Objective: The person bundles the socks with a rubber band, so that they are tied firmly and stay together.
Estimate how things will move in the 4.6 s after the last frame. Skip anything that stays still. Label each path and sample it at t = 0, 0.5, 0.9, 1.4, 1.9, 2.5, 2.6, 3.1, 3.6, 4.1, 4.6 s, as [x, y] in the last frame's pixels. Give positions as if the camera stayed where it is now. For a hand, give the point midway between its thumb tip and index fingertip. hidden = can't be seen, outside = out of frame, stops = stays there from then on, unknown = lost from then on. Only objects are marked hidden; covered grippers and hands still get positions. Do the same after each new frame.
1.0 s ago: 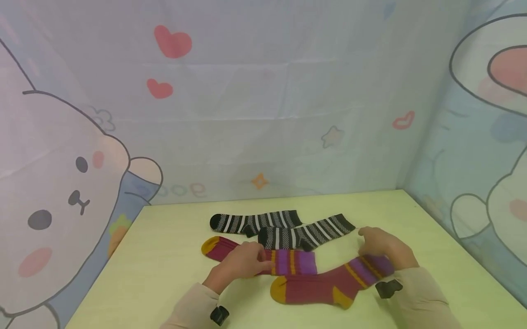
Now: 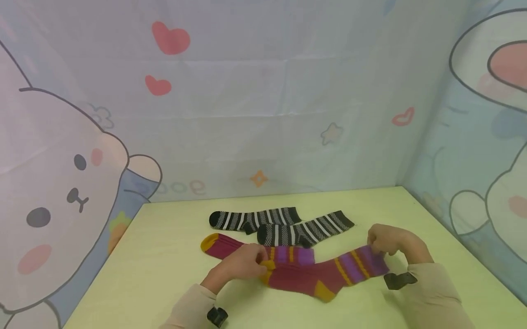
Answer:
maroon sock with purple and yellow stripes: [324, 275] [309, 272] [296, 269] [290, 267] [285, 284] [285, 289] stops
left hand: [262, 261] [252, 247] [244, 248] [234, 251] [229, 264] [226, 273] [226, 274] [224, 278] stops
right hand: [367, 244] [355, 246] [342, 247] [338, 251] [336, 262] [336, 270] [336, 270] [338, 273] [339, 273] [341, 271] [342, 269]

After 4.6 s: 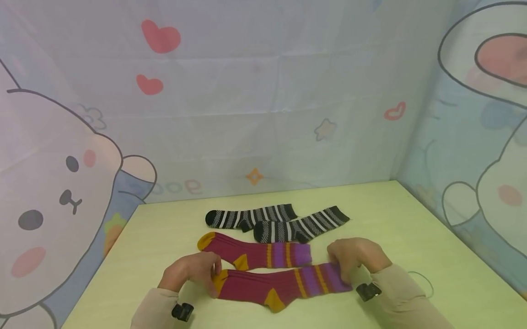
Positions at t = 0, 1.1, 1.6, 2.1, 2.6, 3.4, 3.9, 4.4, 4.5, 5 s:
left hand: [219, 276] [215, 244] [211, 229] [210, 229] [211, 233] [208, 233] [209, 237] [210, 238] [210, 238] [211, 233]
right hand: [338, 264] [304, 239] [293, 241] [294, 243] [294, 243] [295, 245] [295, 245] [295, 240] stops

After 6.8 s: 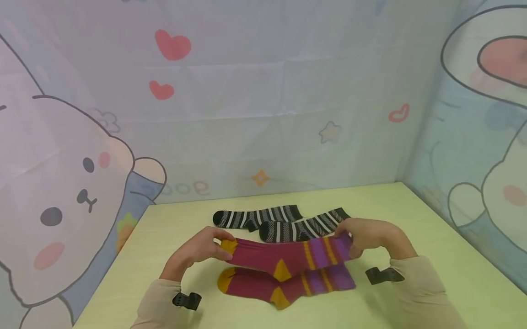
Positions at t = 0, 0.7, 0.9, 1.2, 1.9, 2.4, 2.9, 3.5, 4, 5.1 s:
maroon sock with purple and yellow stripes: [286, 256] [287, 278] [287, 278] [287, 278] [287, 282] [287, 282] [287, 281] stops
left hand: [234, 244] [230, 264] [230, 264] [229, 266] [229, 271] [230, 267] [228, 270] [231, 267] [230, 264] [231, 261]
right hand: [338, 242] [339, 260] [339, 260] [340, 261] [338, 267] [339, 264] [341, 259] [335, 261] [332, 257] [334, 255]

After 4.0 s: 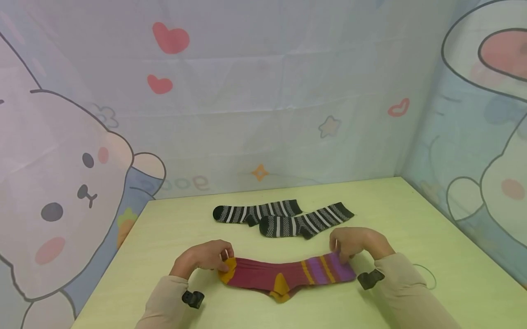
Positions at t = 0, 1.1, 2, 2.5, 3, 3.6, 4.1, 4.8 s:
left hand: [231, 259] [232, 256] [245, 231] [254, 216] [257, 211] [263, 212] [262, 216] [263, 218]
right hand: [332, 251] [333, 249] [326, 221] [327, 206] [326, 201] [328, 200] [332, 207] [333, 203]

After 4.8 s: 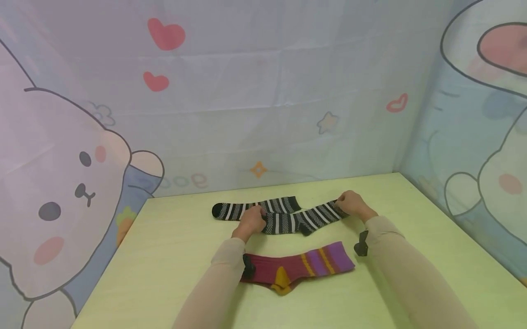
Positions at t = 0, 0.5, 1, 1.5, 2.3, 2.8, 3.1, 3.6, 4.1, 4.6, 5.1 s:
black and white striped sock: [305, 221] [305, 222] [304, 222] [304, 222] [300, 224] [297, 225] [297, 226] [295, 229] [295, 238] [292, 248] [290, 259]
left hand: [262, 215] [262, 215] [263, 213] [262, 211] [262, 209] [260, 207] [261, 205] [259, 206] [256, 211] [248, 218] [245, 229]
right hand: [332, 200] [333, 200] [332, 200] [333, 200] [328, 197] [327, 197] [327, 196] [328, 198] [327, 203] [326, 210] [325, 219]

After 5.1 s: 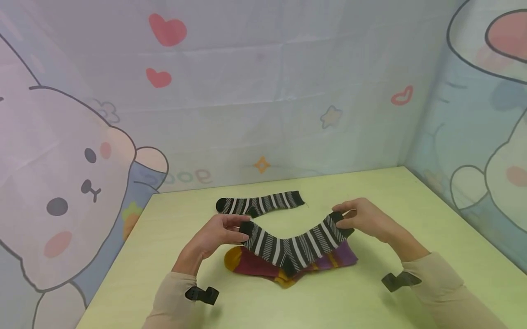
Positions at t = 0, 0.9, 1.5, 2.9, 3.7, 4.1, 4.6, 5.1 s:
left hand: [248, 224] [243, 242] [243, 246] [242, 252] [240, 253] [236, 247] [229, 228] [222, 212]
right hand: [327, 214] [335, 236] [336, 240] [336, 242] [336, 243] [334, 236] [320, 217] [304, 199]

